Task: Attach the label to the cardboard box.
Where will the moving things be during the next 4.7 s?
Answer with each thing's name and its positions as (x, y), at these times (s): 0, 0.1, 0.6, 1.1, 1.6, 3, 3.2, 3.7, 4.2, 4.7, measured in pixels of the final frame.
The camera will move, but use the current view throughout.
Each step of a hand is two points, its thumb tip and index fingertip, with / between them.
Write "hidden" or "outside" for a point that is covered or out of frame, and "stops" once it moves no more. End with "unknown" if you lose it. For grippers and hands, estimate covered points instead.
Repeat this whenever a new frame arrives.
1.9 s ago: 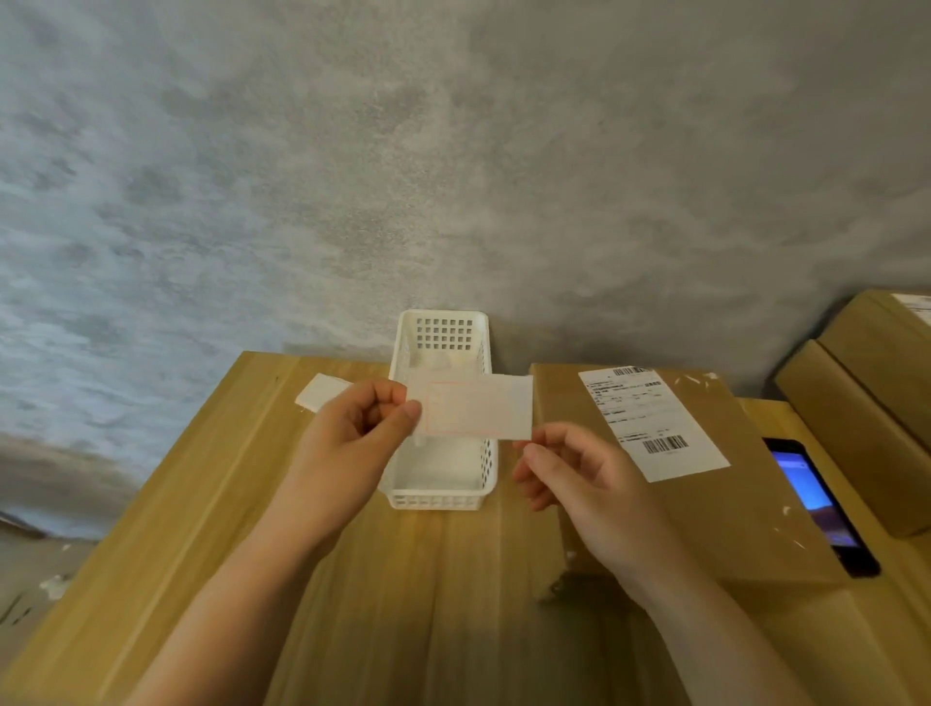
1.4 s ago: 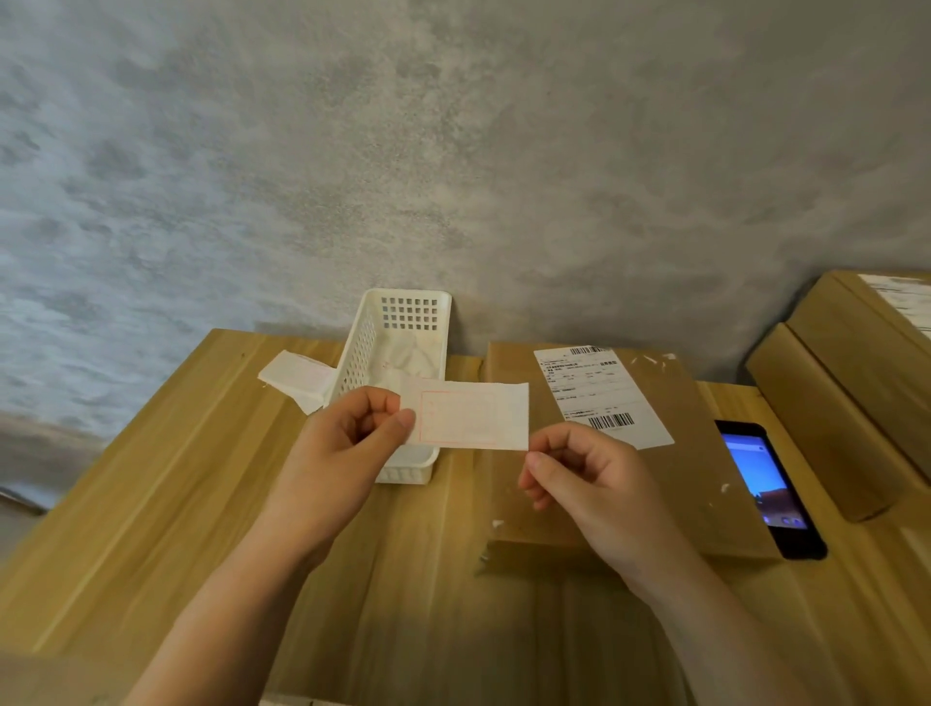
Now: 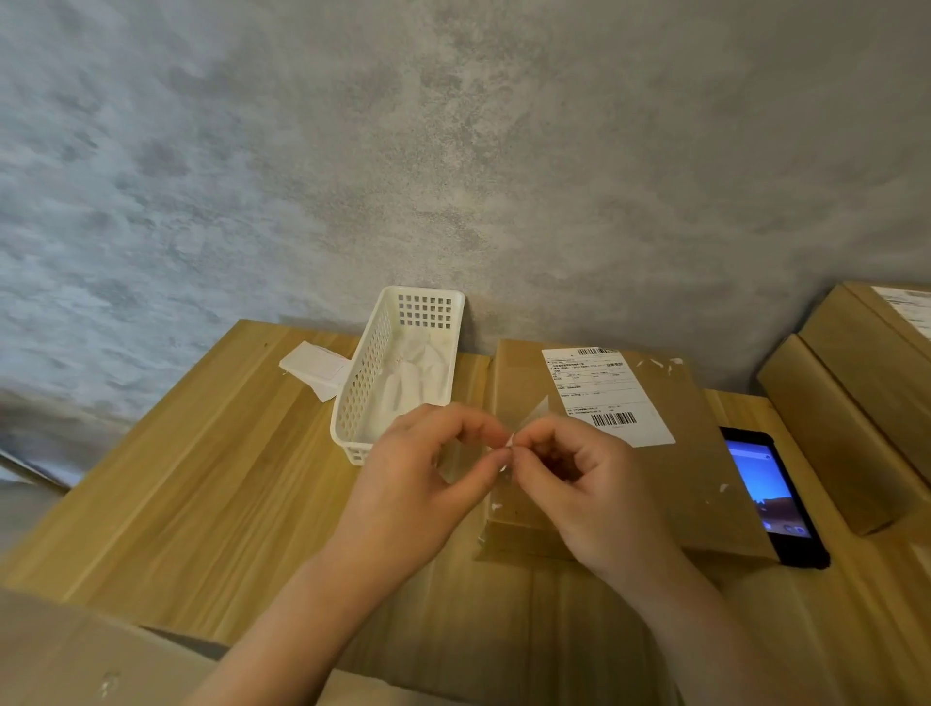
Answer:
white adhesive label: (521, 426) (515, 427) (421, 417) (277, 384) (283, 405) (468, 393) (536, 432) (633, 475) (628, 479) (625, 481)
translucent label backing paper: hidden hidden (458, 423) (472, 379) (395, 380) hidden hidden hidden hidden hidden
left hand: (509, 454)/(512, 437) (497, 450)/(503, 439) (386, 418)/(394, 421) (223, 390)/(219, 393) (252, 403)/(244, 408) (441, 400)/(436, 381) (493, 408)/(484, 392) (585, 450)/(577, 447) (595, 455)/(586, 454) (588, 478)/(604, 457)
right hand: (507, 454)/(503, 465) (500, 454)/(495, 466) (484, 435)/(488, 451) (489, 370)/(494, 392) (401, 356)/(418, 360) (506, 404)/(499, 420) (580, 433)/(585, 460) (674, 468)/(687, 496) (662, 472)/(682, 492) (660, 485)/(649, 457)

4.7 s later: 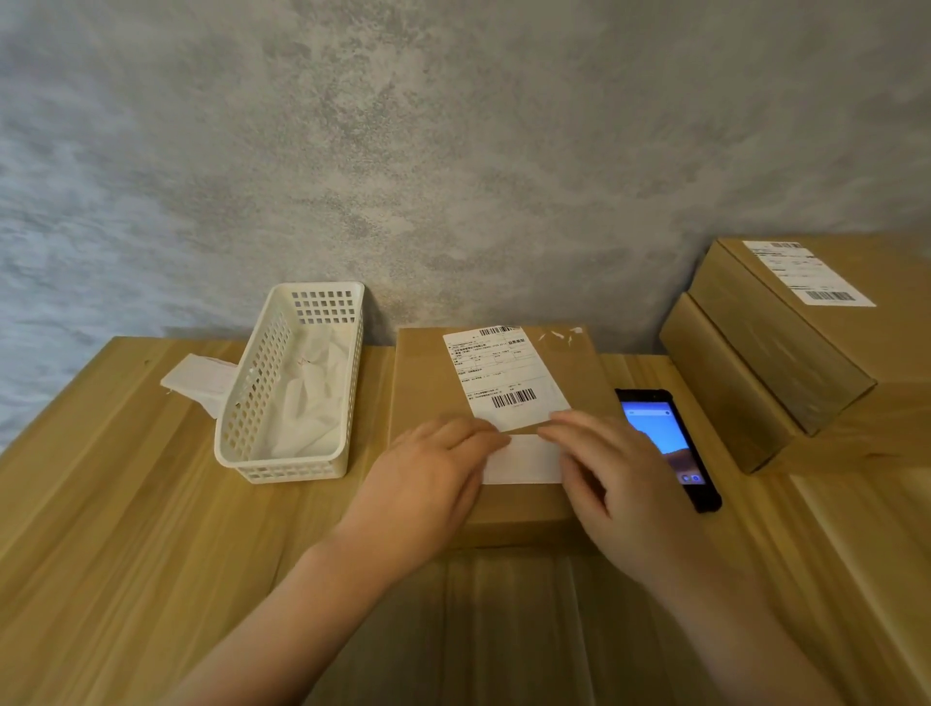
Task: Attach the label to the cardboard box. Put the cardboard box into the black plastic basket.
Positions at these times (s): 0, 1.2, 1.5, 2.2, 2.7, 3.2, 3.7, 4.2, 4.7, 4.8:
white adhesive label: (522, 460) (114, 620) (114, 620) (114, 620) (114, 620) (114, 620) (114, 620) (114, 620) hidden hidden
flat cardboard box with tilted shipping label: (512, 431) (512, 434) (493, 399) outside outside outside outside outside outside outside
left hand: (484, 463)/(501, 439) (457, 462)/(428, 392) (421, 462)/(384, 361) outside outside outside outside outside outside outside
right hand: (554, 460)/(545, 432) (587, 461)/(604, 395) (590, 448)/(625, 354) outside outside outside outside outside outside outside

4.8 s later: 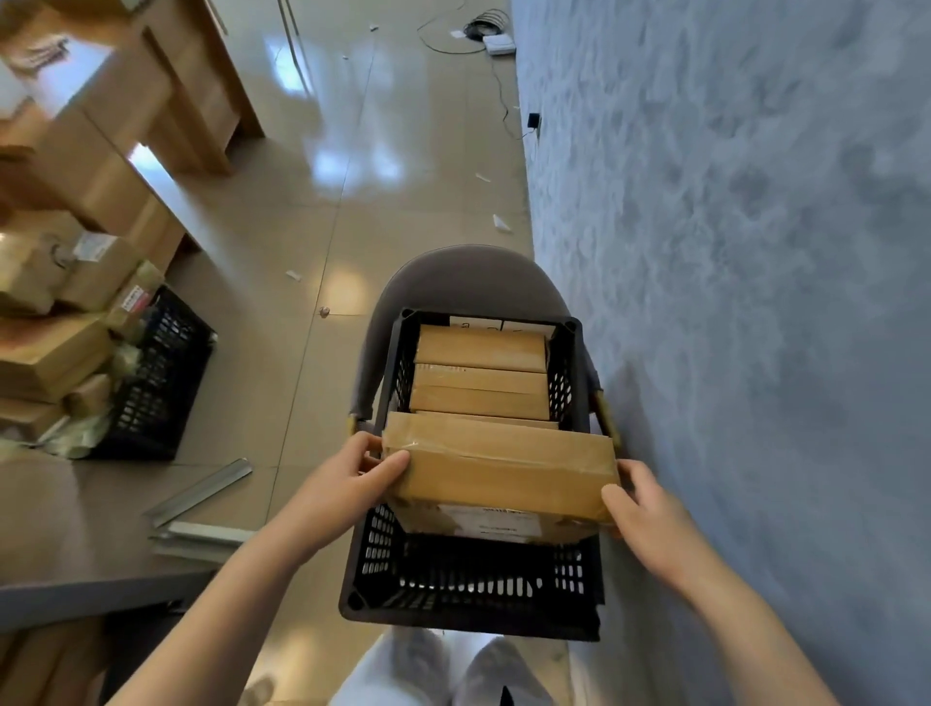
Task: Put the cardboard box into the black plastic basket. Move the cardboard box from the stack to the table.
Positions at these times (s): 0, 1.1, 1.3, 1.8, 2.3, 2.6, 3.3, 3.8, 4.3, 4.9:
flat cardboard box with tilted shipping label: (499, 475) (483, 495) (483, 497) (481, 499) (474, 509) (474, 509) hidden hidden hidden hidden
left hand: (409, 454)/(400, 449) (436, 493)/(407, 461) (435, 505)/(438, 471) (450, 521)/(446, 478) (473, 541)/(494, 497) (538, 698)/(589, 653) unknown
right hand: (600, 483)/(600, 464) (530, 504)/(557, 484) (532, 506)/(534, 470) (516, 528)/(531, 478) (560, 601)/(600, 565) outside unknown

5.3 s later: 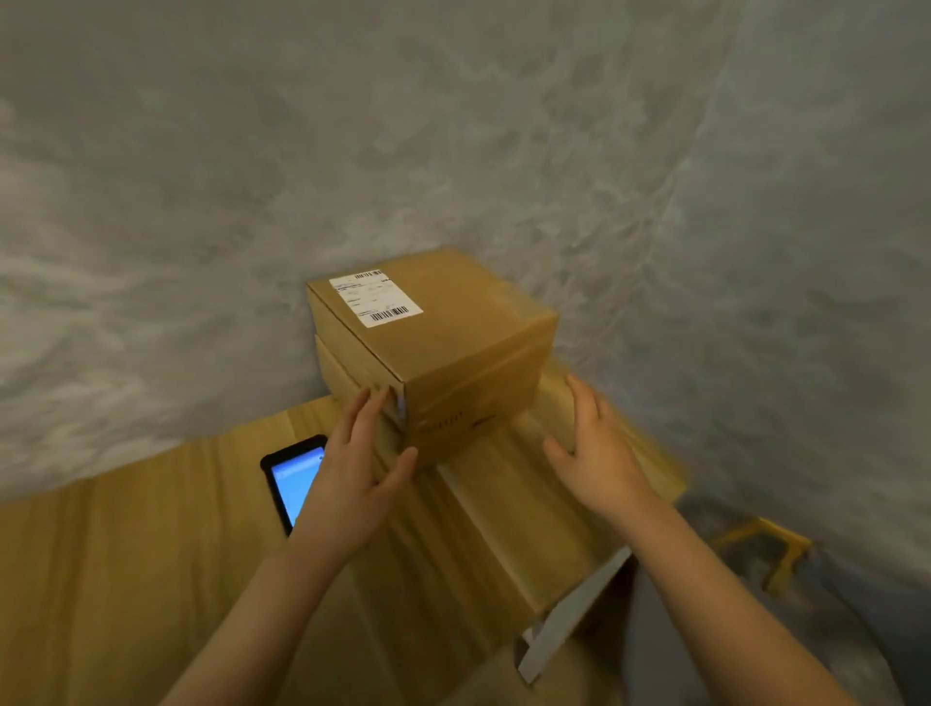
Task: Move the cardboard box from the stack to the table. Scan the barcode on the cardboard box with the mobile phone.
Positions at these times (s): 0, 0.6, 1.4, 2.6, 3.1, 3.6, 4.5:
cardboard box with corner shipping label: (432, 323) (443, 329) (94, 518) (53, 572) stops
black mobile phone: (301, 485) (301, 485) (301, 485) (315, 495) (159, 458) (89, 590) (110, 589)
left hand: (413, 447)/(382, 382) (451, 405)/(397, 348) outside outside outside outside outside
right hand: (538, 429)/(569, 372) (527, 355)/(536, 305) (220, 556)/(217, 478) (283, 531)/(335, 470) (85, 519)/(164, 455) outside/(110, 602) outside/(115, 612)

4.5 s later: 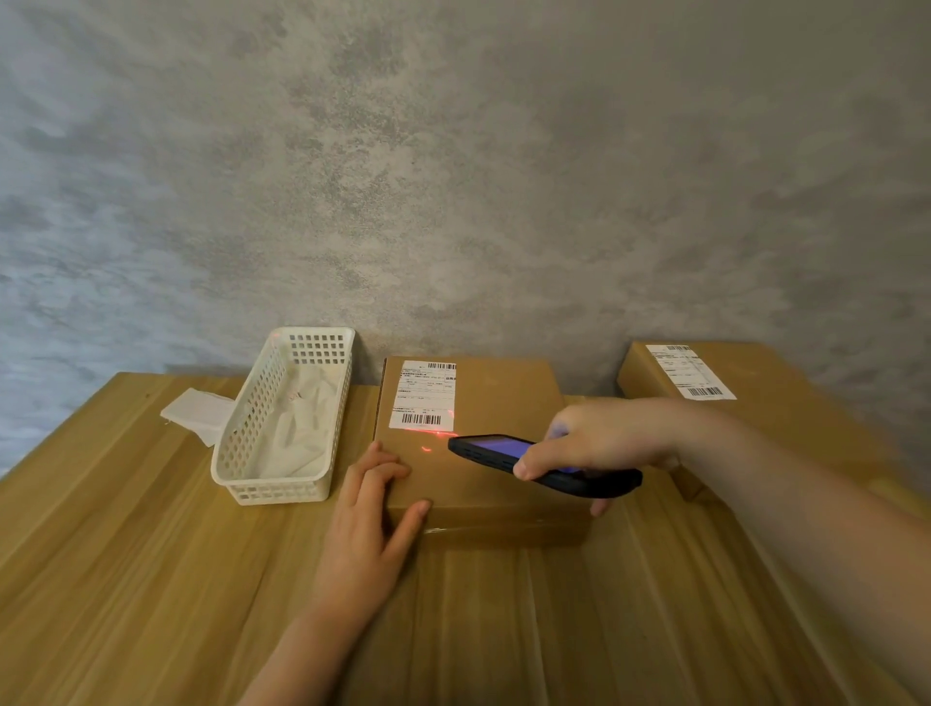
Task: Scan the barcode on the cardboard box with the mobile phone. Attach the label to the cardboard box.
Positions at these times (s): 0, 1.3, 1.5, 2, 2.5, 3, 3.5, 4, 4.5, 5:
black mobile phone: (541, 464) (566, 455) (572, 450) (622, 441) (612, 463) (618, 458) stops
white adhesive label: hidden hidden hidden hidden hidden hidden hidden (208, 410) (199, 405) (224, 378)
left hand: (423, 502)/(410, 472) (420, 518)/(392, 467) (425, 517)/(392, 467) (424, 516)/(391, 466) (421, 516)/(393, 468) (342, 465)/(341, 441) (160, 404)/(170, 399) (177, 412)/(178, 392) (163, 393)/(155, 405) (179, 361)/(194, 368)
right hand: (508, 462)/(543, 481) (529, 452)/(574, 469) (538, 444)/(578, 464) (597, 449)/(645, 444) (584, 473)/(638, 455) (507, 391)/(523, 350) (220, 421)/(230, 386) (230, 483)/(254, 488) (239, 457)/(249, 454) (279, 400)/(274, 385)

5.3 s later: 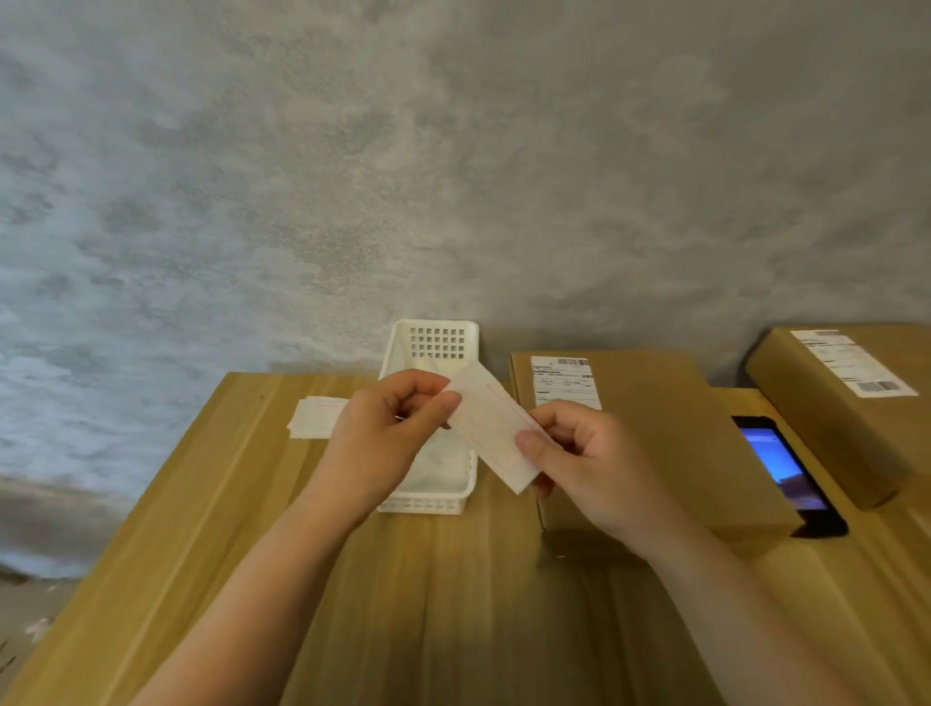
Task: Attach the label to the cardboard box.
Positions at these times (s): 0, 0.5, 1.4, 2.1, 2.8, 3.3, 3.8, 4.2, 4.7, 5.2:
white adhesive label: (496, 425) (605, 440) (627, 445) (624, 444) (613, 446) (618, 469) (617, 449) (603, 406) (624, 403) (621, 417)
translucent label backing paper: hidden hidden hidden hidden hidden hidden (586, 451) (492, 411) (435, 438) (435, 438)
left hand: (453, 389)/(463, 398) (542, 419)/(564, 432) (572, 426)/(573, 433) (568, 424)/(575, 435) (621, 447)/(622, 451) (617, 460)/(627, 465) (571, 453)/(578, 456) (436, 420)/(447, 427) (419, 419)/(406, 420) (427, 418)/(412, 426)
right hand: (518, 432)/(505, 430) (641, 446)/(625, 449) (659, 449)/(645, 452) (653, 447)/(642, 449) (624, 458)/(625, 452) (632, 465)/(633, 467) (638, 446)/(637, 452) (666, 411)/(660, 416) (656, 408)/(650, 413) (655, 422)/(657, 425)

